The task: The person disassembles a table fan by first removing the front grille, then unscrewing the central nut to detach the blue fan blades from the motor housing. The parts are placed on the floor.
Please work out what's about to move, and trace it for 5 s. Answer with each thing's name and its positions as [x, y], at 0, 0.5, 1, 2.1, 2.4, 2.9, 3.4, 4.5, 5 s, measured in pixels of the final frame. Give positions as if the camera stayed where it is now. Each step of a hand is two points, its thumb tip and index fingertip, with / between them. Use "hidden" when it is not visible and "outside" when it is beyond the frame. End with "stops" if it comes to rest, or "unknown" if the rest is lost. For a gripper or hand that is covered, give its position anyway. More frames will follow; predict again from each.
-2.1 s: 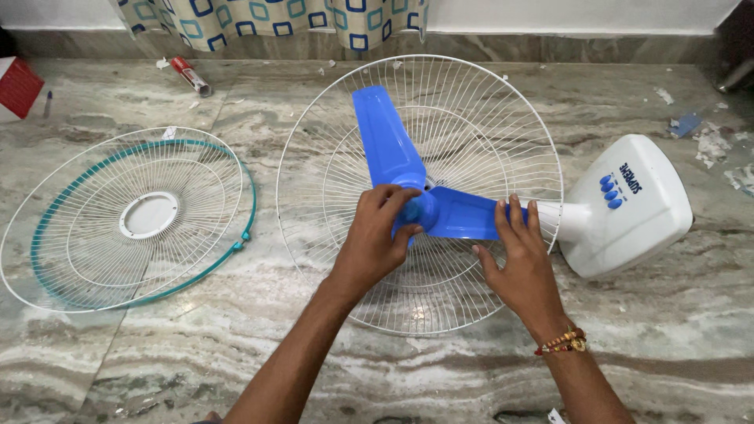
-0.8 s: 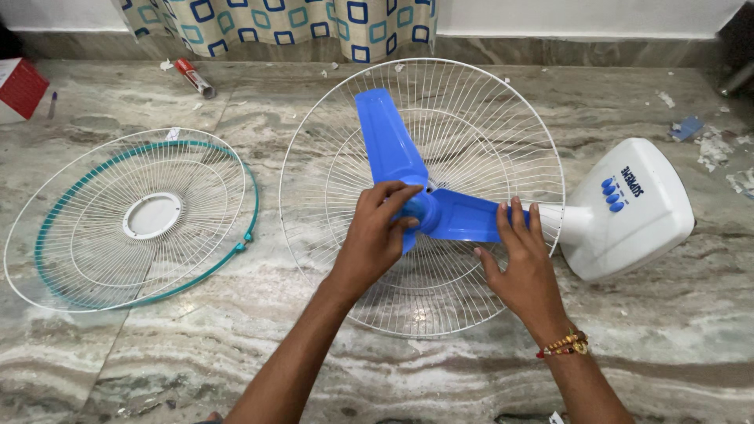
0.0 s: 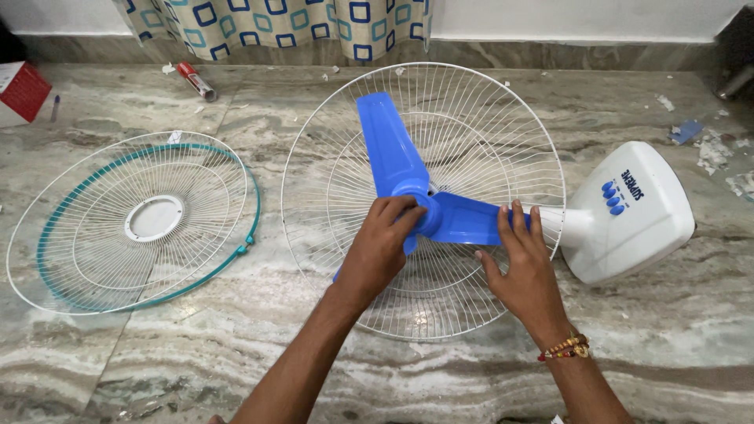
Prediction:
left hand: [402, 238]/[423, 210] [408, 213]/[389, 190] [415, 224]/[409, 206] [421, 227]/[407, 208] [411, 228]/[413, 207] [404, 237]/[425, 198] [418, 230]/[412, 207] [400, 236]/[425, 210] [398, 243]/[370, 187]
right hand: [479, 253]/[501, 208] [479, 253]/[501, 208] [477, 254]/[501, 209] [478, 254]/[502, 208] [478, 255]/[500, 209] [478, 255]/[501, 208] [479, 255]/[501, 208] [480, 268]/[486, 256] [557, 236]/[581, 206]

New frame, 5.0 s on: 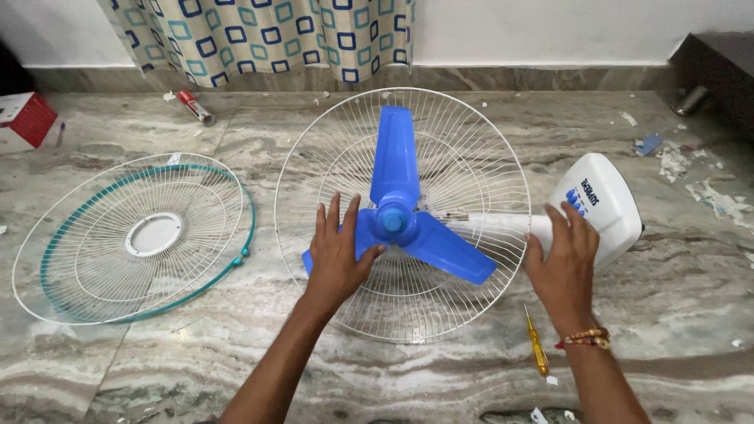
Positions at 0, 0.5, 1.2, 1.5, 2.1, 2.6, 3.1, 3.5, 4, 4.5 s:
left hand: [384, 249]/[356, 196] [404, 244]/[389, 201] [395, 233]/[391, 217] [386, 238]/[402, 212] [399, 234]/[389, 218] [404, 238]/[393, 208] [408, 231]/[391, 213] [385, 242]/[408, 218] [408, 235]/[394, 212] [389, 238]/[408, 215]
right hand: [530, 237]/[550, 208] [520, 245]/[536, 218] [519, 238]/[531, 212] [517, 240]/[531, 211] [515, 244]/[529, 215] [518, 242]/[530, 215] [484, 253]/[508, 215] [473, 260]/[484, 243] [472, 264]/[481, 247] [471, 268]/[481, 253]

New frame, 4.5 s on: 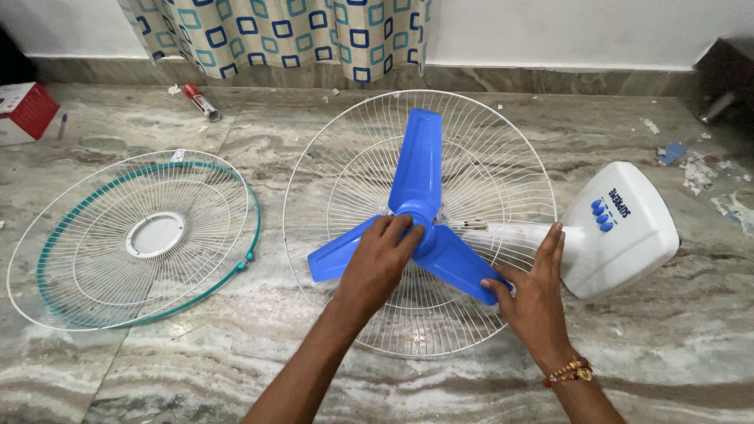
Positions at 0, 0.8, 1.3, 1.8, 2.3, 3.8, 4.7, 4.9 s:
left hand: [401, 251]/[421, 227] [415, 245]/[406, 226] [421, 254]/[414, 209] [420, 247]/[408, 226] [413, 257]/[428, 225] [422, 244]/[403, 219] [415, 255]/[415, 217] [418, 237]/[398, 215]

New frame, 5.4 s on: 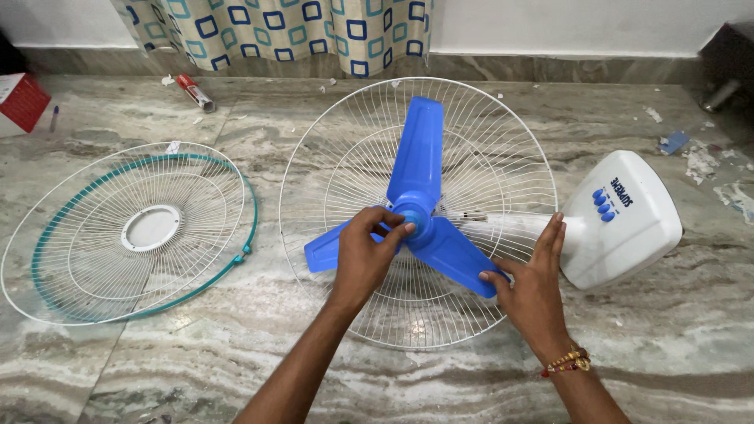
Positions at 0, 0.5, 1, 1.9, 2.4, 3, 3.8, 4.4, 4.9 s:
left hand: [411, 227]/[400, 224] [411, 241]/[414, 217] [426, 246]/[404, 203] [413, 245]/[408, 201] [402, 240]/[417, 219] [404, 245]/[424, 215] [391, 247]/[418, 226] [408, 239]/[406, 216] [412, 242]/[413, 219]
right hand: [482, 275]/[493, 263] [482, 276]/[493, 263] [483, 277]/[495, 264] [482, 276]/[493, 263] [482, 276]/[493, 264] [481, 277]/[492, 264] [482, 278]/[494, 265] [462, 275]/[483, 228] [489, 255]/[490, 238]

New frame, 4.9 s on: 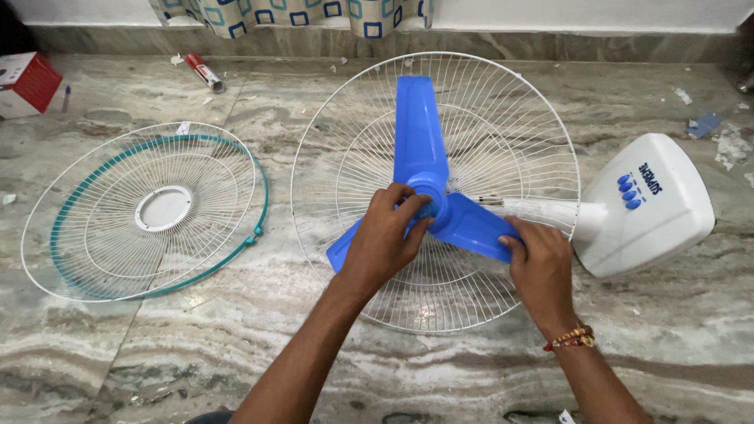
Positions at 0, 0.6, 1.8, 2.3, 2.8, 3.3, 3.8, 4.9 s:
small round blue blade nut: [421, 206] [421, 203] [422, 203] [419, 205] [423, 205] [423, 204] [425, 206] [414, 184]
left hand: [427, 224]/[428, 200] [428, 221]/[424, 197] [418, 227]/[436, 202] [431, 215]/[415, 197] [411, 230]/[437, 205] [429, 222]/[423, 194] [424, 226]/[433, 201] [416, 195]/[411, 167]
right hand: [506, 238]/[508, 220] [497, 242]/[513, 199] [505, 241]/[520, 201] [506, 239]/[519, 205] stops

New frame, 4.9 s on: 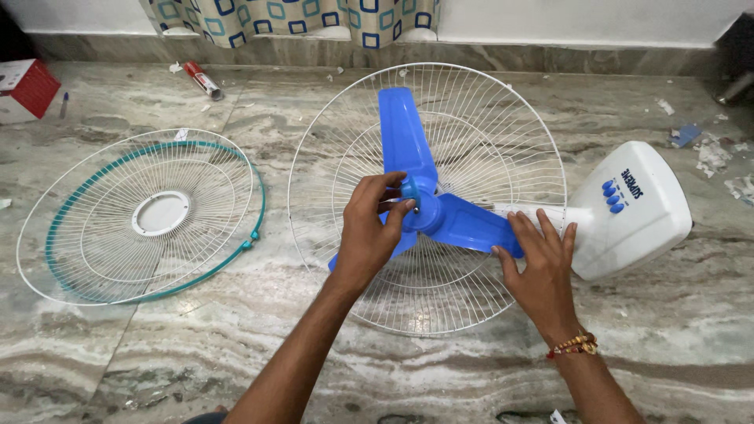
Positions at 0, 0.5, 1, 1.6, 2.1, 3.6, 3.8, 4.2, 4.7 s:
small round blue blade nut: [409, 190] [392, 198] [412, 231] [438, 271] [416, 245] [263, 221] [220, 227] [153, 237] [155, 246]
left hand: [411, 201]/[405, 173] [398, 208]/[393, 178] [411, 242]/[404, 209] [433, 278]/[428, 249] [411, 253]/[407, 238] [270, 236]/[260, 225] [228, 239]/[220, 232] [164, 248]/[152, 247] [160, 255]/[150, 254]
right hand: [498, 249]/[510, 213] [504, 254]/[519, 217] [491, 278]/[504, 238] [444, 311]/[446, 271] [475, 288]/[481, 252] [462, 270]/[466, 239] [462, 271]/[466, 241] [462, 274]/[465, 246] [466, 275]/[462, 253]

